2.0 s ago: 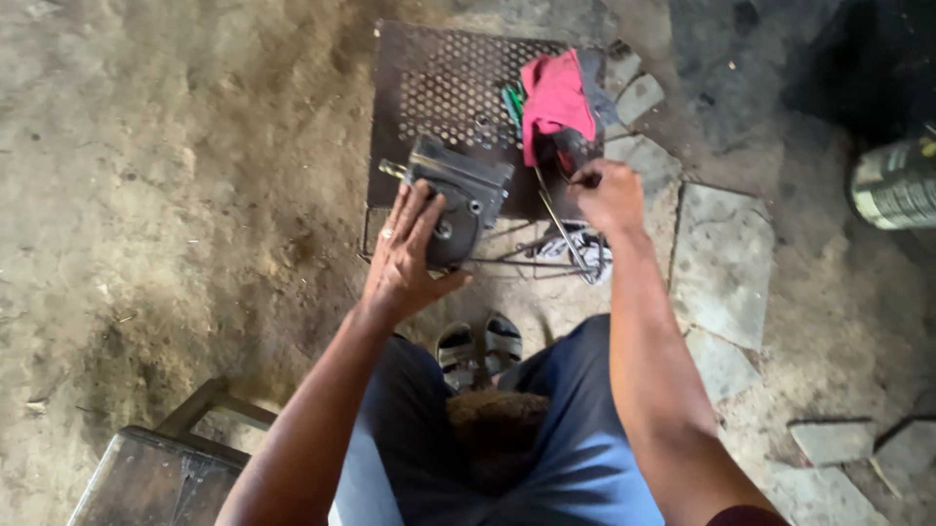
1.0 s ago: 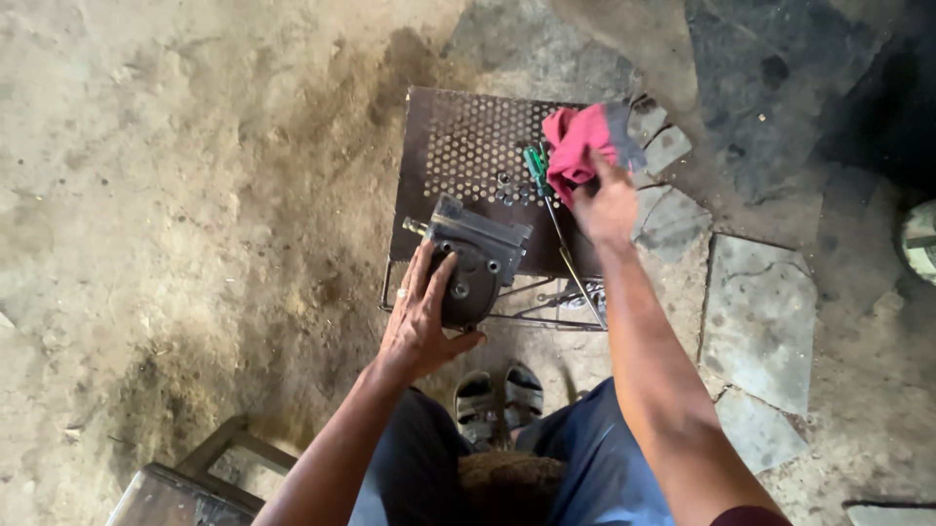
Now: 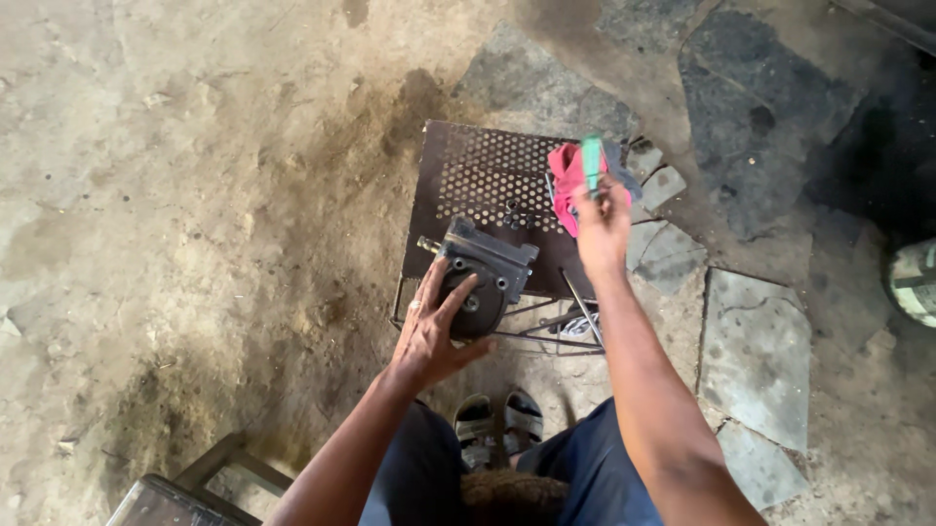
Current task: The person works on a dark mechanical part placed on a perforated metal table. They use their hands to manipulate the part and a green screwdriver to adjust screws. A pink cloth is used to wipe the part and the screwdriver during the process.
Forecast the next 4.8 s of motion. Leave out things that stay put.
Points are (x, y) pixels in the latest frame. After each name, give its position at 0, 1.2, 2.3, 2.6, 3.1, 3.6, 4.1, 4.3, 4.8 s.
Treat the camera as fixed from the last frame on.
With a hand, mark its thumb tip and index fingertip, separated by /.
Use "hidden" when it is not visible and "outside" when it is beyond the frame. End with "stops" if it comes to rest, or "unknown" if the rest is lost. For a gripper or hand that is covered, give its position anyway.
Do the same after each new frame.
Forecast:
green-handled screwdriver: (594, 172) (511, 263) (501, 278) (482, 284) (482, 287) (499, 271) (503, 278) (509, 271) (499, 282)
left hand: (490, 347)/(471, 277) (478, 311)/(469, 290) (482, 312)/(473, 285) (495, 350)/(446, 258) stops
right hand: (584, 190)/(590, 181) (516, 274)/(558, 225) (517, 272)/(525, 241) (496, 273)/(478, 246) (481, 280)/(482, 257) (519, 260)/(503, 227) (501, 270)/(508, 250) (522, 265)/(512, 239) (496, 301)/(498, 248)

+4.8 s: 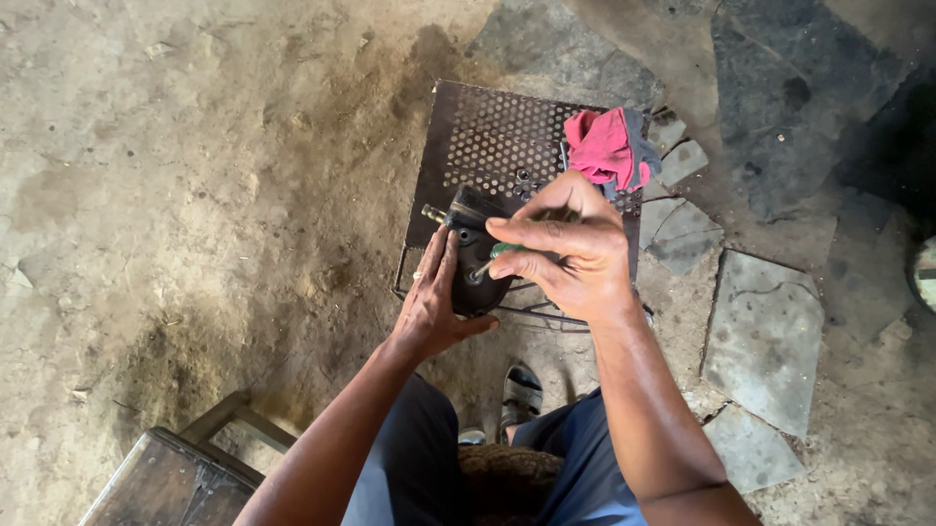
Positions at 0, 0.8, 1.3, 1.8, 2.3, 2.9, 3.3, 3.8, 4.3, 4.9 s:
green-handled screwdriver: (499, 254) (485, 245) (476, 217) (472, 224) (488, 226) (506, 228) (527, 209) (501, 259) (446, 196) (316, 202)
pink cloth: (608, 149) (608, 149) (618, 141) (657, 168) (486, 205) (563, 226) (488, 245) (516, 219) (500, 262) (481, 355)
left hand: (494, 325)/(448, 230) (478, 285)/(456, 238) (475, 259)/(464, 265) (468, 264)/(480, 270) (487, 278)/(487, 281) (493, 272)/(488, 282) (496, 286)/(492, 276) (496, 279)/(494, 295) (467, 251)/(470, 249) (373, 225)/(383, 225)
right hand: (496, 275)/(501, 218) (481, 252)/(489, 206) (606, 167)/(643, 119) (722, 143)/(701, 136) (488, 210)/(520, 171) (597, 182)/(557, 177) (498, 213)/(505, 218) (510, 210)/(527, 185) (527, 243)/(531, 223) (512, 315)/(510, 324)

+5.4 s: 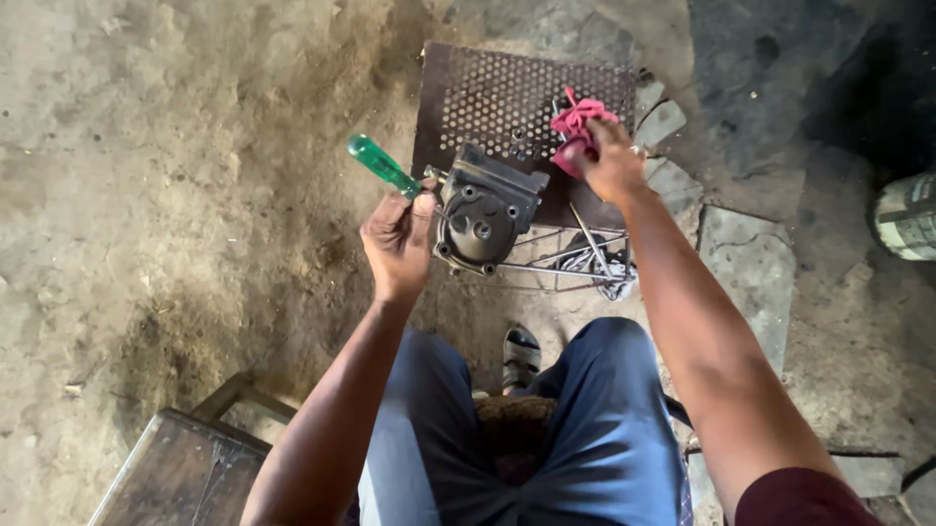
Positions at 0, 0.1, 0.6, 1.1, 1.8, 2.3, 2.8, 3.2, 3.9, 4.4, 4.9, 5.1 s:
green-handled screwdriver: (389, 169) (396, 180) (436, 201) (448, 207) (531, 190) (530, 193) (518, 203) (521, 206) (526, 202) (512, 201) stops
pink cloth: (581, 131) (578, 133) (589, 128) (605, 99) stops
left hand: (428, 198)/(431, 188) (436, 204)/(436, 189) (460, 215)/(458, 201) (470, 215)/(471, 200) (499, 215)/(498, 201) (498, 222)/(497, 205) (489, 242)/(489, 216) (475, 241)/(473, 206) (480, 280)/(454, 179) stops
right hand: (576, 148)/(600, 114) (569, 165)/(588, 118) (611, 142)/(607, 114) (568, 138)/(571, 114) (531, 194)/(540, 162) (525, 196)/(542, 165) (522, 202)/(537, 173) (537, 198)/(548, 171) (514, 215)/(533, 159) (531, 187)/(521, 169) (528, 192)/(527, 162) (534, 188)/(521, 160)

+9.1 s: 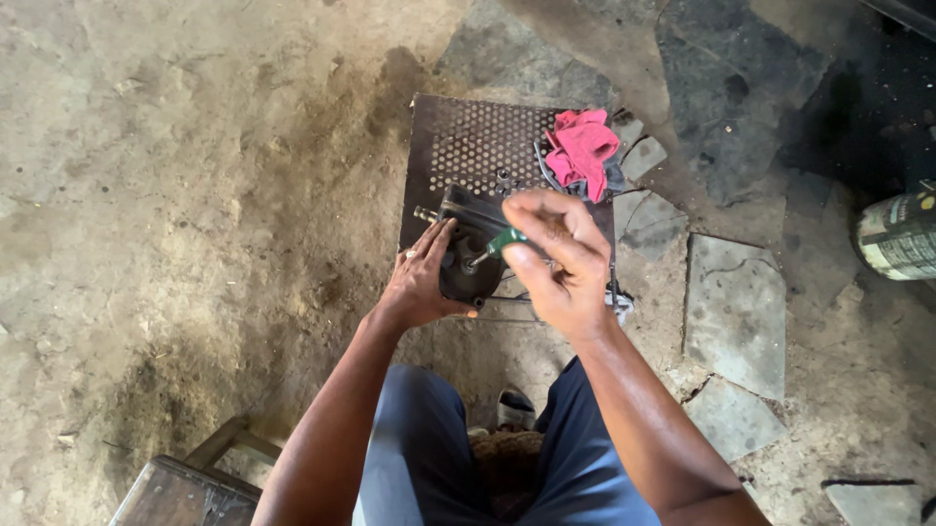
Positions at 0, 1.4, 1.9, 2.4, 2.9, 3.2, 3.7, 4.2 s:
right hand: (508, 245)/(514, 210) (499, 248)/(508, 209) (500, 245)/(508, 229) (512, 240)/(506, 213) (523, 247)/(516, 215) (504, 250)/(511, 224) stops

